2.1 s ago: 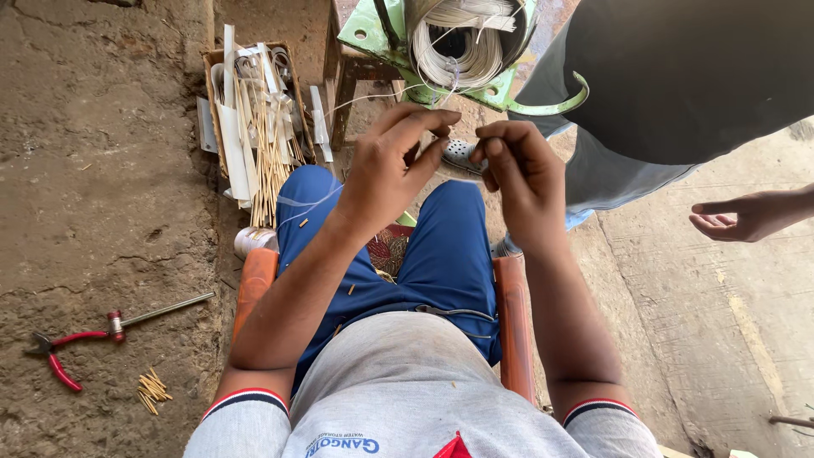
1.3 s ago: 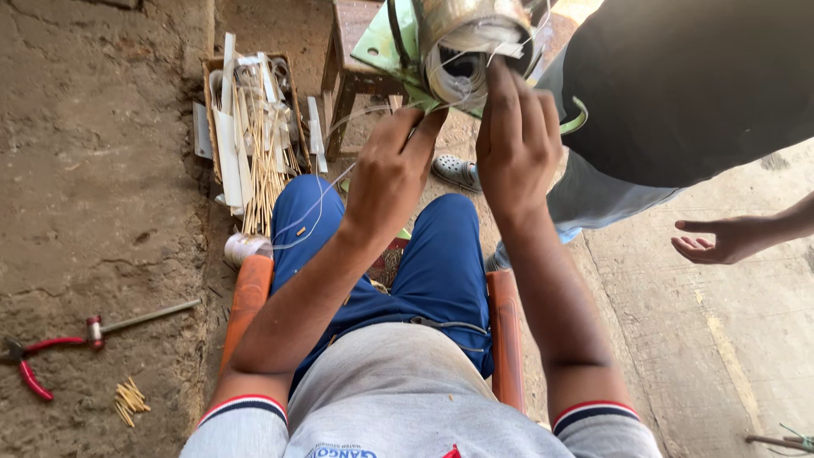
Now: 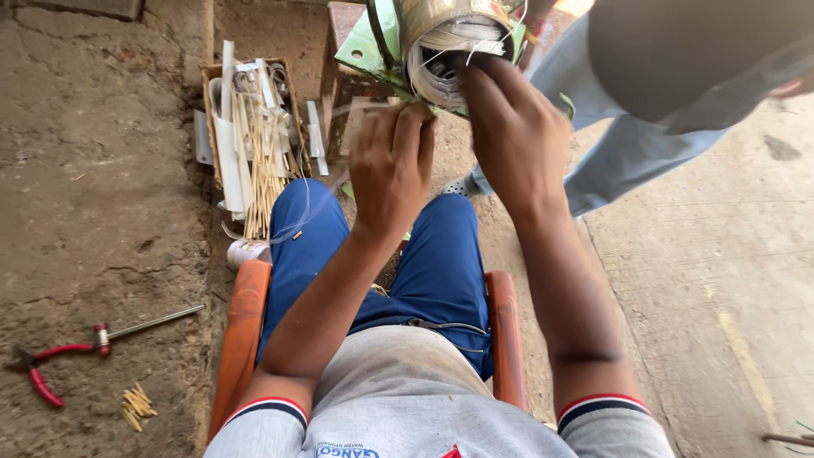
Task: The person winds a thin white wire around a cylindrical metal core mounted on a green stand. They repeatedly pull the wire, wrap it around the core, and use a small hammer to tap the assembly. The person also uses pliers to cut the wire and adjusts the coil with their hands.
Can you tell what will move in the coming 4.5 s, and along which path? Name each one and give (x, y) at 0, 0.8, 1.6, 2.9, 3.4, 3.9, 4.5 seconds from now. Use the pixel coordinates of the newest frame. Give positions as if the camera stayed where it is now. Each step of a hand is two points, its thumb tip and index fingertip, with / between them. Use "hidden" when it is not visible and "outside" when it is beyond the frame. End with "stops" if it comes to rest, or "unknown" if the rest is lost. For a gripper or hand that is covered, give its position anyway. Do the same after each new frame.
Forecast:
thin white binding string: (362, 108) (422, 140) (432, 131) (426, 98) (425, 96) (429, 105) (420, 139)
left hand: (432, 124)/(424, 113) (422, 118)/(417, 97) (410, 118)/(411, 100) (402, 104)/(407, 101) (405, 100)/(404, 102) (405, 94)/(404, 93) (439, 80)/(410, 81)
right hand: (481, 91)/(476, 75) (428, 169)/(415, 171) (444, 172)/(438, 185) (434, 102)/(459, 146) (436, 100)/(463, 143) (437, 117)/(456, 156) (420, 166)/(423, 179)

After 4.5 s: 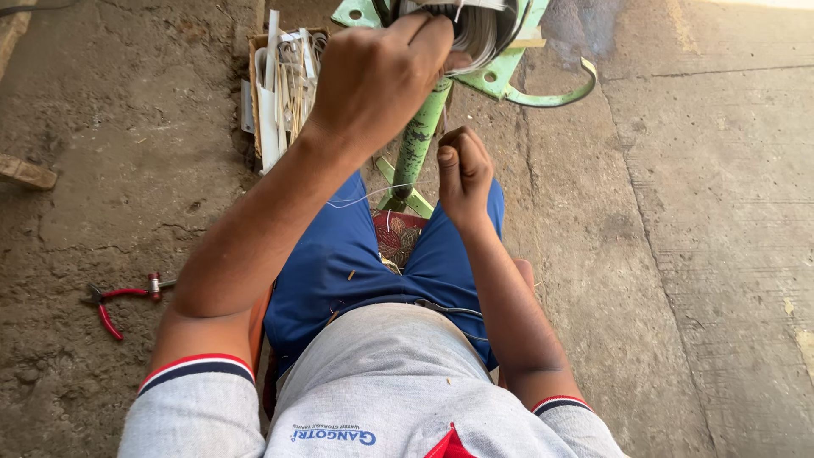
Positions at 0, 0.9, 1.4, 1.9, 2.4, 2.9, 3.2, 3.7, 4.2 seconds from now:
thin white binding string: (445, 114) (464, 114) (443, 74) (442, 124) (435, 114) (451, 104) (461, 91) (438, 77) (453, 97)
left hand: (464, 48)/(431, 49) (424, 76)/(414, 50) (453, 74)/(422, 68) (445, 31)/(426, 49) (442, 39)/(428, 44) (448, 29)/(435, 42) (454, 93)/(424, 80) (430, 79)/(428, 61) (424, 114)/(404, 108)
right hand: (442, 144)/(447, 159) (459, 152)/(476, 145) (454, 126)/(480, 99) (436, 162)/(441, 172) (476, 166)/(444, 170) (453, 180)/(444, 178) (477, 108)/(479, 92) (462, 55)/(460, 46) (457, 141)/(459, 140)

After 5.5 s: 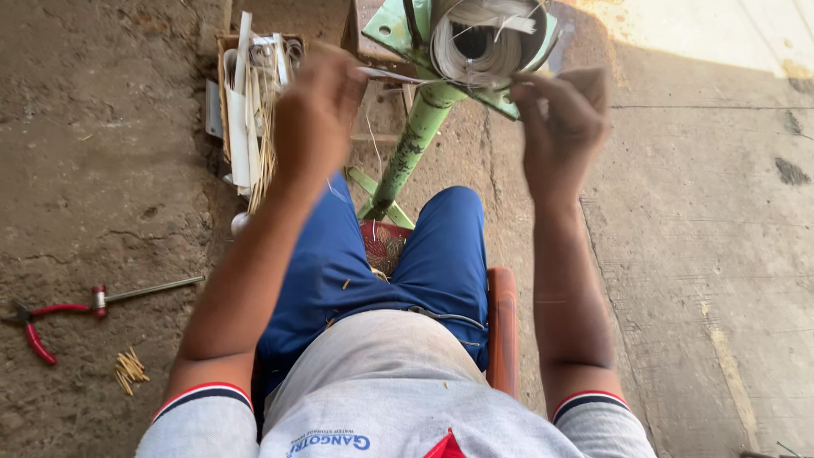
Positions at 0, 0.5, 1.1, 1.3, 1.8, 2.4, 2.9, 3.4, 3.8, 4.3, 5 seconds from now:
cylindrical metal motor stator with white windings: (486, 36) (486, 36) (486, 36) (486, 36) (486, 36) (486, 36) (486, 36) (486, 36) (486, 36) (486, 36) (465, 29)
thin white binding string: (413, 79) (368, 44) (420, 96) (430, 98) (342, 180) (471, 102) (467, 102) (404, 125) (383, 155) (476, 235) (408, 282)
black cutting pliers: hidden hidden hidden hidden (520, 246) (463, 126) (466, 112) (440, 237) hidden hidden hidden
left hand: (353, 68)/(348, 70) outside/(265, 6) (430, 134)/(404, 92) (450, 128)/(423, 91) (501, 117)/(498, 93) (468, 114)/(455, 110) (468, 120)/(459, 111) (400, 158)/(378, 139) (438, 245)/(429, 246) (490, 202)/(478, 176) (494, 84)/(503, 51)
right hand: (509, 90)/(513, 87) (495, 90)/(498, 88) (445, 322)/(441, 310) (444, 324)/(453, 318) (512, 260)/(513, 265) (471, 151)/(445, 133) (457, 130)/(437, 153) (431, 255)/(433, 251) (458, 298)/(457, 263) (523, 241)/(511, 241) (440, 257)/(431, 257)

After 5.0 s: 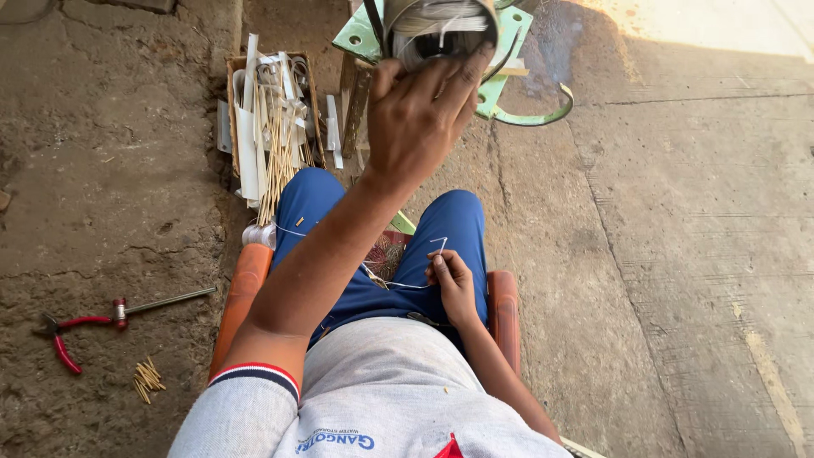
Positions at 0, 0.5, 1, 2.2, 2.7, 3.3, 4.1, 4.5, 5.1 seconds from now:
cylindrical metal motor stator with white windings: (440, 31) (454, 36) (463, 40) (444, 48) (458, 48) (480, 48) (431, 29) (479, 35) (471, 38)
thin white binding string: (407, 284) (409, 283) (410, 283) (386, 283) (378, 275) (429, 219) (465, 149) (496, 123) (476, 121)
left hand: (473, 83)/(478, 50) (463, 89)/(487, 63) (456, 73)/(418, 44) (395, 47)/(378, 6) unknown
right hand: (438, 258)/(429, 258) (435, 257)/(426, 258) (434, 258)/(426, 258) (415, 262)/(412, 256) (427, 265)/(425, 253) (477, 189)/(489, 177) (452, 126)/(449, 78) (488, 97)/(487, 78) (469, 97)/(478, 80)

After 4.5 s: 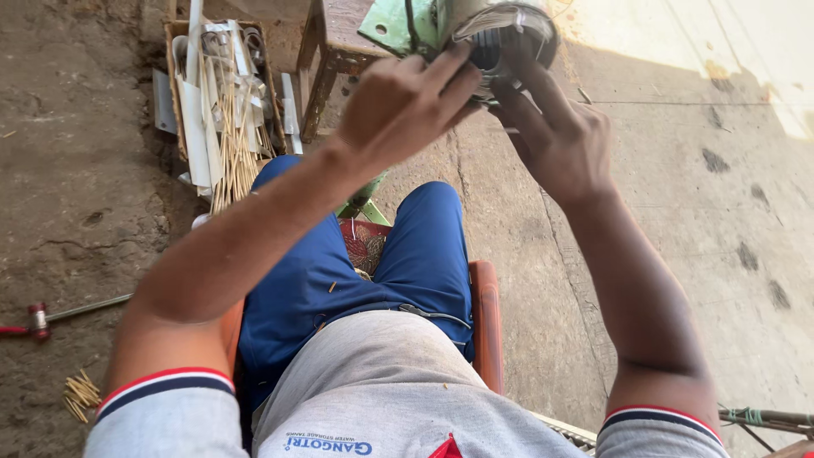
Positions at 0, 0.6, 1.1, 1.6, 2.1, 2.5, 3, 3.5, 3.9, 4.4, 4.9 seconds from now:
thin white binding string: (506, 131) (487, 128) (454, 143) (500, 128) (486, 160) (492, 176) (428, 220) (357, 56) (358, 58) (356, 63) (357, 73)
left hand: (478, 106)/(464, 71) (450, 88)/(450, 67) (452, 92)/(447, 57) (455, 87)/(451, 60) (440, 81)/(455, 57) (491, 193)/(480, 169) (436, 166)/(441, 150) (430, 111)/(464, 77) (430, 107)/(459, 71) (437, 105)/(455, 67) (457, 110)/(443, 105)
right hand: (498, 103)/(501, 85) (480, 103)/(492, 87) (477, 96)/(491, 82) (489, 89)/(496, 65) (486, 106)/(500, 74) (484, 166)/(492, 132) (564, 119)/(555, 116) (513, 47)/(507, 32) (500, 39)/(484, 30) (495, 42)/(479, 34) (498, 78)/(480, 64)

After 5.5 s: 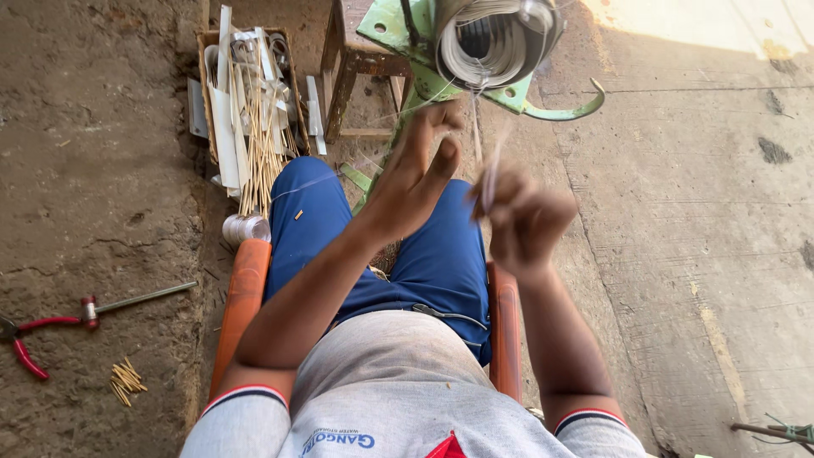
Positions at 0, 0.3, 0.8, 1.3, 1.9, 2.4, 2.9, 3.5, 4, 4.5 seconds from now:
cylindrical metal motor stator with white windings: (493, 36) (493, 36) (493, 36) (493, 36) (493, 36) (493, 36) (493, 36) (493, 36) (486, 14) (492, 26)
thin white binding string: (439, 97) (403, 108) (396, 109) (401, 116) (390, 110) (389, 99) (471, 89) (451, 97) (436, 117) (440, 126)
left hand: (461, 141)/(460, 110) (467, 113)/(467, 103) (457, 113)/(457, 95) (458, 115)/(455, 93) (466, 98)/(451, 80) (463, 93)/(445, 79) (478, 135)/(474, 120) (409, 108)/(412, 74) (462, 35)/(444, 37) (458, 26)/(452, 30)
right hand: (482, 203)/(478, 220) (536, 183)/(545, 172) (521, 30)/(518, 1) (507, 29)/(503, 12) (497, 36)/(480, 32) (489, 38)/(474, 36) (484, 140)/(455, 106) (437, 166)/(444, 178) (401, 159)/(410, 165) (429, 190)/(422, 207)

